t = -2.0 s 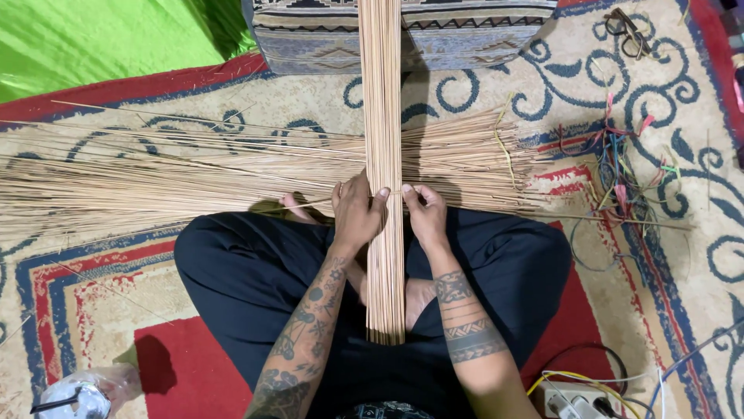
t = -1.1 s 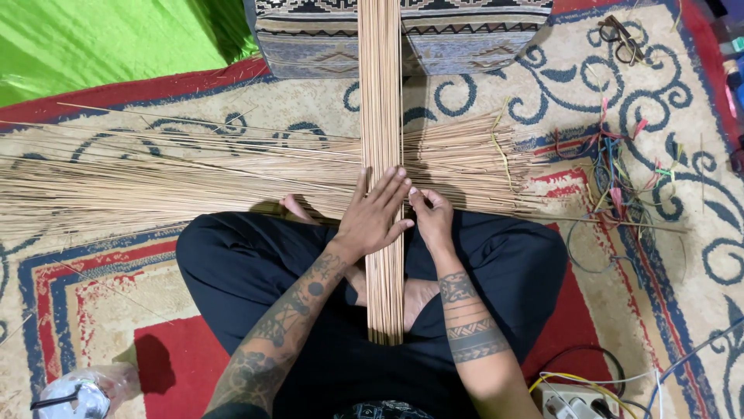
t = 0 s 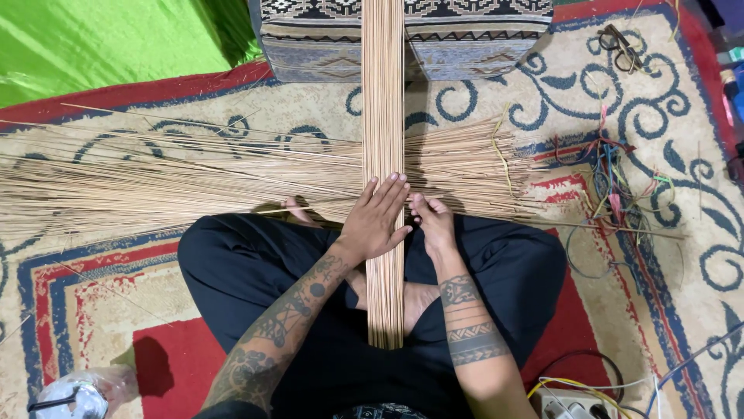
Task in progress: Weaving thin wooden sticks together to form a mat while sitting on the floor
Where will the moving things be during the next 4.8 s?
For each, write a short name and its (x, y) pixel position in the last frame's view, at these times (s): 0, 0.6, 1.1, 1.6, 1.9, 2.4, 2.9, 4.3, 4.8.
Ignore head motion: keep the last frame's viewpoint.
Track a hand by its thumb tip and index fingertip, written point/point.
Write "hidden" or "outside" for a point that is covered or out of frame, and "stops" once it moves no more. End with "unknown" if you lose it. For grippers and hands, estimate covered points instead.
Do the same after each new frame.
thin wooden stick: (319, 205) (322, 203) (325, 206) (331, 204) (335, 203) (343, 201) (348, 200) (361, 199) (411, 197)
right hand: (414, 193)/(411, 197) (446, 185)/(440, 193) (414, 194)/(412, 195) (410, 197)/(405, 201) (431, 190)/(425, 192) (429, 188)/(423, 188) (446, 187)/(442, 197) (419, 190)/(411, 193) (428, 188)/(421, 189)

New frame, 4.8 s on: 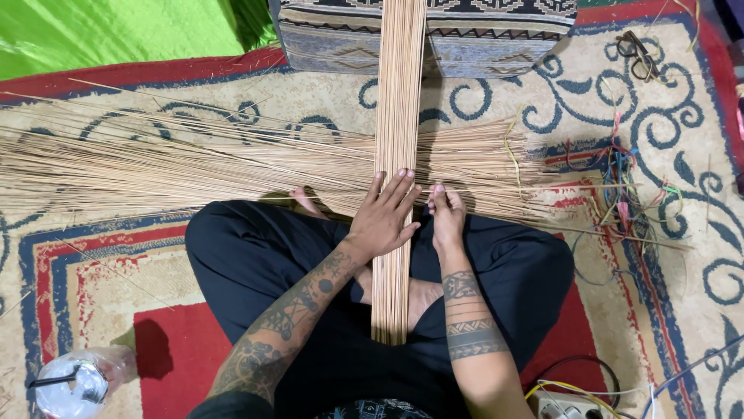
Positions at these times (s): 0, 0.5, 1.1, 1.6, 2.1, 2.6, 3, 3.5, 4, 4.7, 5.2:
thin wooden stick: (421, 193) (425, 189) (424, 189) (424, 189) (428, 189) (427, 187) (429, 191) (430, 191) (431, 189) (431, 188) (440, 192)
right hand: (438, 185)/(431, 186) (445, 182)/(437, 184) (433, 186)/(426, 187) (428, 188)/(425, 188) (441, 187)/(438, 184) (438, 186)/(432, 182) (446, 185)/(446, 181) (453, 183)/(451, 180) (444, 186)/(438, 184) (440, 186)/(435, 184) (475, 191)/(472, 185)

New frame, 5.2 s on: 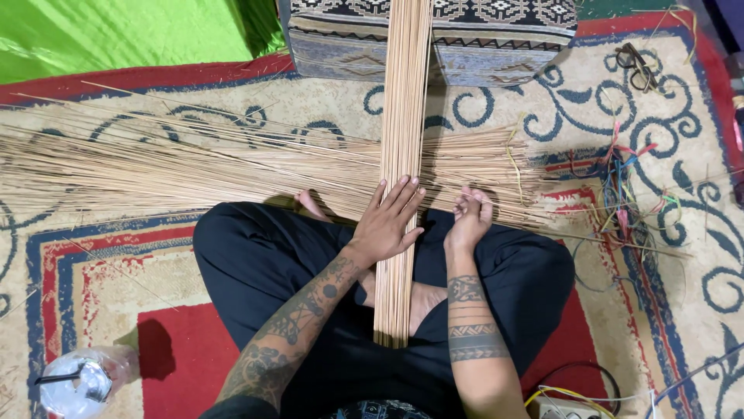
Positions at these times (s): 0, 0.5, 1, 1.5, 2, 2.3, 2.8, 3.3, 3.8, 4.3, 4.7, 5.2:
thin wooden stick: (442, 197) (436, 206) (406, 211) (411, 194) (414, 198) (412, 196) (410, 197) (411, 201) (407, 198) (404, 201) (406, 207) (401, 197)
left hand: (425, 229)/(425, 190) (386, 212)/(373, 184) (358, 208)/(359, 200) (318, 184)/(320, 176) (333, 191)/(335, 184) (353, 186)/(355, 186) (346, 193)/(351, 198) (351, 183)/(363, 187) (340, 186)/(354, 199) (370, 194)/(372, 201) (388, 207)/(376, 197) (367, 191)/(365, 195)
right hand: (476, 196)/(474, 190) (479, 217)/(479, 207) (421, 213)/(417, 206) (471, 198)/(467, 195) (442, 197)/(442, 198) (443, 195)/(442, 198) (450, 193)/(448, 197) (428, 196)/(427, 202) (444, 193)/(446, 199) (436, 194)/(439, 203) (435, 202)/(434, 211) (422, 200)/(426, 201)

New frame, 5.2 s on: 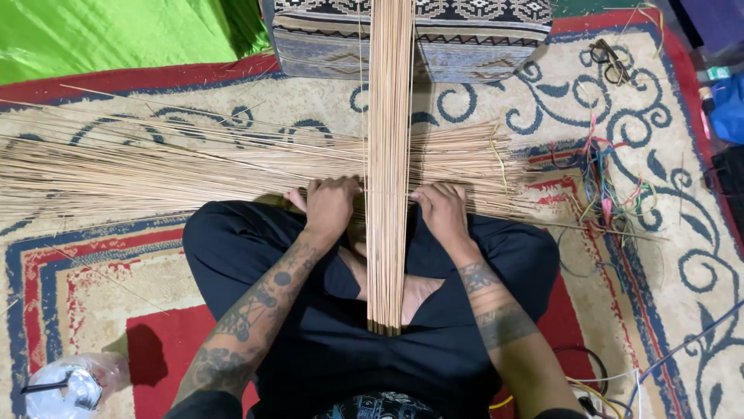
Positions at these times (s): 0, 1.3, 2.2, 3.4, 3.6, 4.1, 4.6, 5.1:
thin wooden stick: (389, 192) (391, 200) (390, 186) (388, 181) (388, 211) (390, 191) (389, 175) (388, 185)
left hand: (356, 187)/(354, 192) (323, 205)/(330, 196) (344, 187)/(354, 183) (354, 181)/(353, 183) (350, 210)/(352, 214) (348, 192)/(357, 194) (335, 173)/(349, 178) (320, 184)/(334, 183)
right hand: (411, 195)/(415, 195) (444, 207)/(436, 212) (432, 199)/(423, 199) (425, 193)/(429, 201) (423, 216)/(429, 227) (426, 196)/(423, 198) (427, 179)/(420, 186) (421, 190)/(419, 194)

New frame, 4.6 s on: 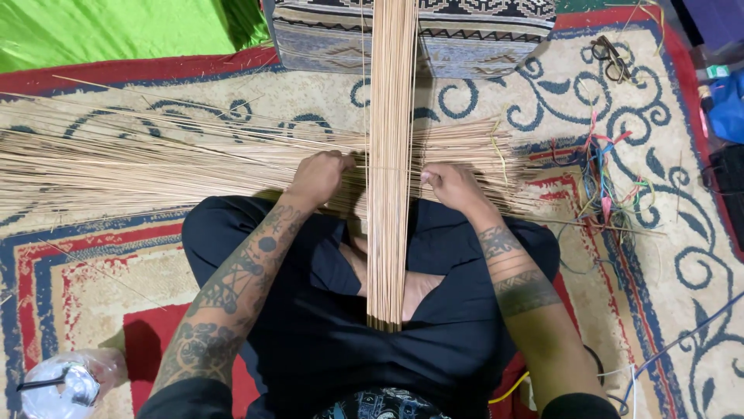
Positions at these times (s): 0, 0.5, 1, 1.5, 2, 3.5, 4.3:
thin wooden stick: (389, 169) (389, 179) (389, 169) (387, 207) (389, 182) (388, 177) (389, 171)
left hand: (335, 167)/(349, 172) (320, 177)/(333, 177) (333, 173)/(337, 168) (346, 206)/(345, 208) (337, 186)/(338, 192) (353, 182)/(349, 179) (337, 172)/(335, 175)
right hand: (428, 173)/(421, 180) (422, 184)/(420, 189) (430, 177)/(422, 174) (422, 205)/(418, 209) (420, 181)/(417, 183) (410, 175)/(411, 176) (434, 173)/(436, 175)

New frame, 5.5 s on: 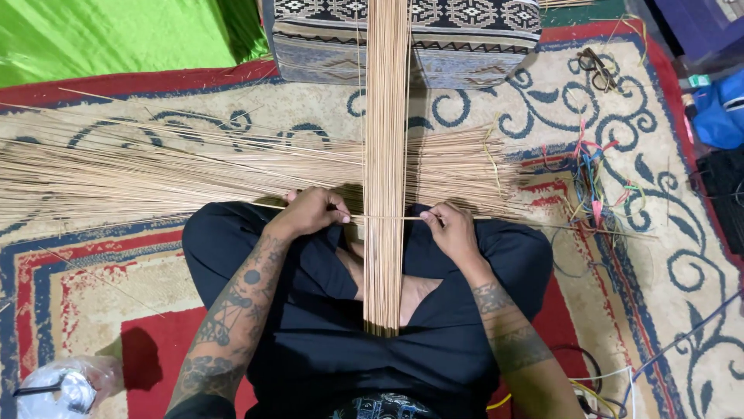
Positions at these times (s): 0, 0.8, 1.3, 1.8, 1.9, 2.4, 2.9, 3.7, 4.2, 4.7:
thin wooden stick: (386, 218) (382, 205) (379, 180) (375, 192) (382, 182) (344, 121) (418, 151) (378, 154) hidden hidden
left hand: (344, 217)/(345, 217) (343, 210)/(344, 213) (327, 182)/(337, 173) (334, 176)/(329, 155) (326, 166)/(309, 150) (338, 147)/(351, 132) (416, 187)/(422, 175) (383, 174)/(374, 169) (368, 168)/(359, 162) (327, 147)/(326, 149)
right hand: (424, 214)/(429, 218) (397, 198)/(407, 199) (406, 183)/(406, 183) (410, 204)/(407, 206) (444, 202)/(434, 204) (379, 269)/(369, 269) (417, 213)/(403, 207) (403, 216)/(402, 211) (452, 181)/(452, 181) (636, 249)/(634, 240)

